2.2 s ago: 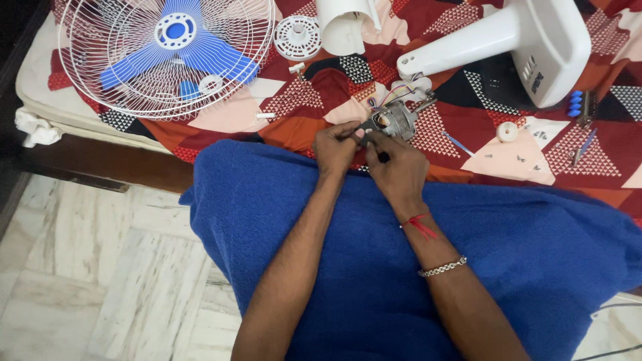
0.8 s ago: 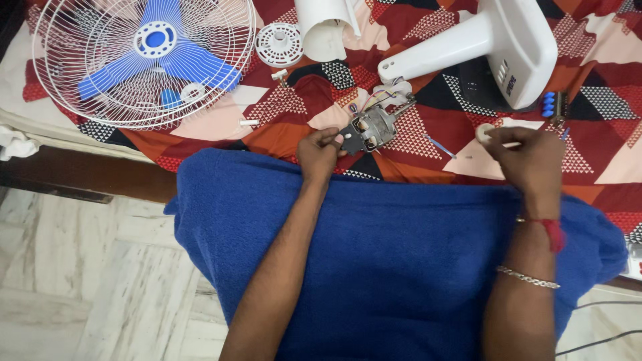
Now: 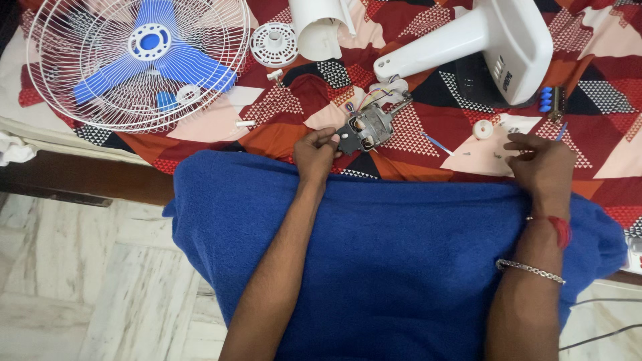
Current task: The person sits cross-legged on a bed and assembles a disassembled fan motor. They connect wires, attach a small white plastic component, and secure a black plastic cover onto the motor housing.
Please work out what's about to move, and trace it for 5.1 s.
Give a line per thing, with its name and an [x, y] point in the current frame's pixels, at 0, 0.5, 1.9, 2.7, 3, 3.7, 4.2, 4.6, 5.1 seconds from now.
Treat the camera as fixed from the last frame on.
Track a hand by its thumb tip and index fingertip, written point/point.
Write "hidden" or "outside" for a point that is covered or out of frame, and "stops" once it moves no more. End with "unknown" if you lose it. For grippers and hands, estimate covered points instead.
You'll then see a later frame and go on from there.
small metal screw: [466, 154] [467, 155] [355, 154] [348, 152] [347, 152] [347, 152] hidden hidden hidden
right hand: [510, 158]/[512, 139] [474, 157]/[470, 150] [358, 155]/[359, 147] [355, 154]/[354, 147] stops

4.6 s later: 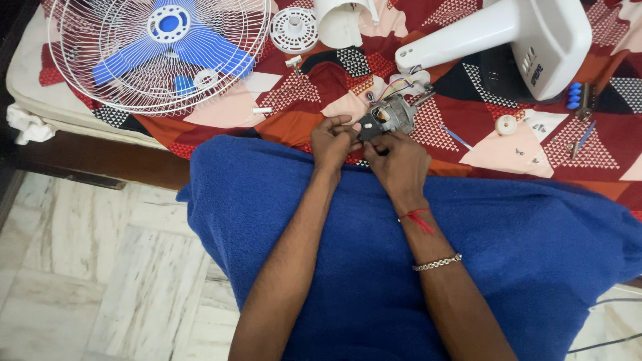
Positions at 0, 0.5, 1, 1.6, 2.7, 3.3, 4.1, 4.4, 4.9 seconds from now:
right hand: [368, 146]/[374, 141] [368, 146]/[374, 141] [369, 146]/[373, 140] [367, 144]/[374, 142] [368, 147]/[374, 136] [368, 157]/[370, 151] [368, 141]/[391, 112] [368, 143]/[393, 115] [366, 138]/[381, 122]

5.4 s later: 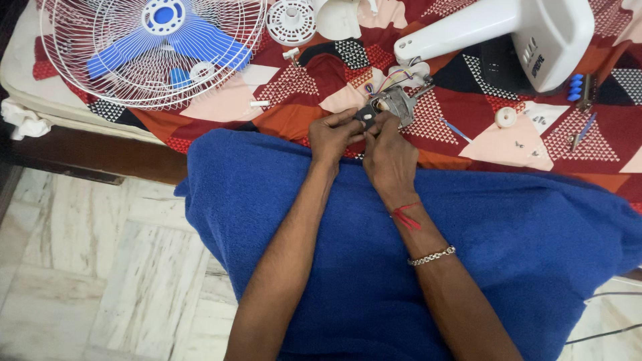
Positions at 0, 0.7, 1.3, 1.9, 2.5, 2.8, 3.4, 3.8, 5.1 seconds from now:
small thin blue screwdriver: [456, 130] [456, 130] hidden hidden [396, 121] [391, 130] [387, 128] [383, 129] hidden
right hand: [369, 135]/[382, 117] [370, 130]/[379, 123] [449, 136]/[453, 130] [442, 115]/[459, 97] [390, 125]/[384, 123] [385, 128]/[379, 124] [385, 128]/[380, 127] [383, 129]/[380, 127] [383, 133]/[382, 125]

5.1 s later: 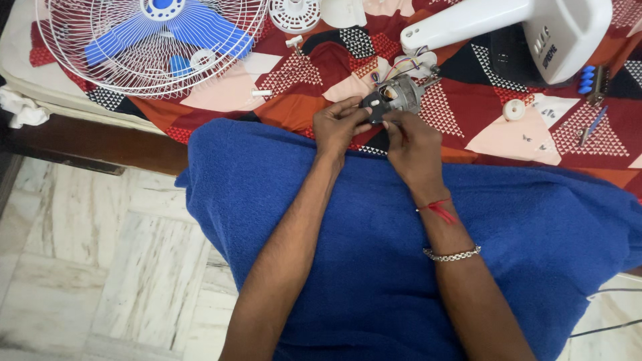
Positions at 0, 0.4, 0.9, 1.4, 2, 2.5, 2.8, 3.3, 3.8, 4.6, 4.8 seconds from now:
left hand: [367, 112]/[361, 98] [370, 113]/[363, 99] [372, 112]/[366, 100] [374, 113]/[368, 100] [375, 114]/[368, 101] [374, 113]/[366, 102] [373, 114]/[365, 102] [372, 115]/[362, 100] [372, 114]/[362, 99] [381, 119]/[368, 100] [383, 120]/[366, 97]
right hand: [388, 123]/[388, 115] [386, 124]/[391, 124] [389, 129]/[395, 128] [389, 127]/[401, 124] [394, 136]/[402, 120] [392, 137]/[398, 126] [392, 144]/[391, 133] [392, 142]/[397, 131] [389, 144]/[391, 137] [384, 143]/[392, 140] [389, 134]/[398, 132]

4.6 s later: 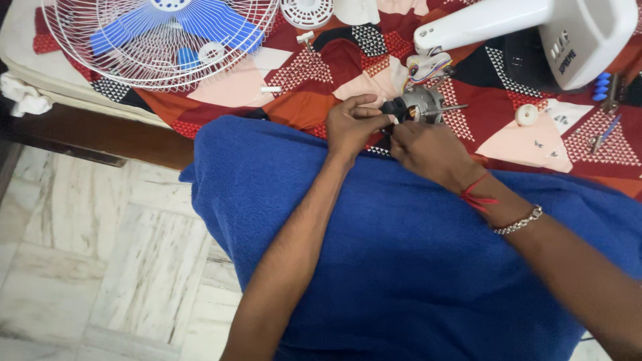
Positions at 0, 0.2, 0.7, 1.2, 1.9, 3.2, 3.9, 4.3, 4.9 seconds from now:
small thin blue screwdriver: hidden [395, 131] [420, 135] hidden hidden hidden hidden hidden [406, 132]
left hand: [390, 120]/[377, 99] [392, 120]/[375, 96] [391, 119]/[389, 98] [382, 104]/[383, 101] [393, 111]/[392, 107] stops
right hand: [394, 144]/[401, 141] [399, 135]/[407, 134] [428, 139]/[430, 143] [440, 89]/[440, 91] [419, 139]/[419, 130] [414, 138]/[416, 128] [415, 138]/[416, 127] [418, 143]/[411, 127] [406, 135]/[413, 139]

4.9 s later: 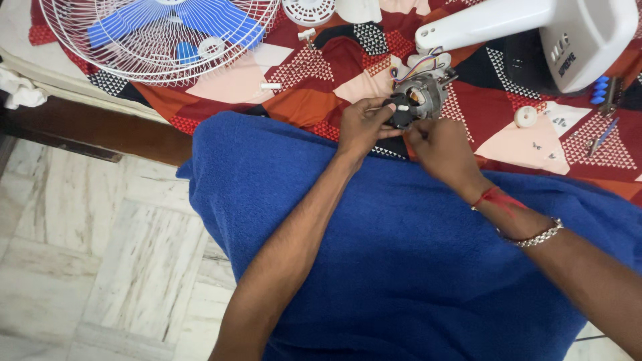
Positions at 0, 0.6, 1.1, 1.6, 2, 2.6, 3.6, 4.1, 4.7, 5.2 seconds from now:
right hand: [407, 132]/[413, 136] [404, 134]/[412, 132] [407, 131]/[421, 128] [419, 149]/[412, 133] [435, 138]/[417, 124] [430, 144]/[427, 136] [401, 135]/[407, 133] [413, 147]/[407, 127] [392, 135]/[405, 133] [414, 142]/[405, 135]

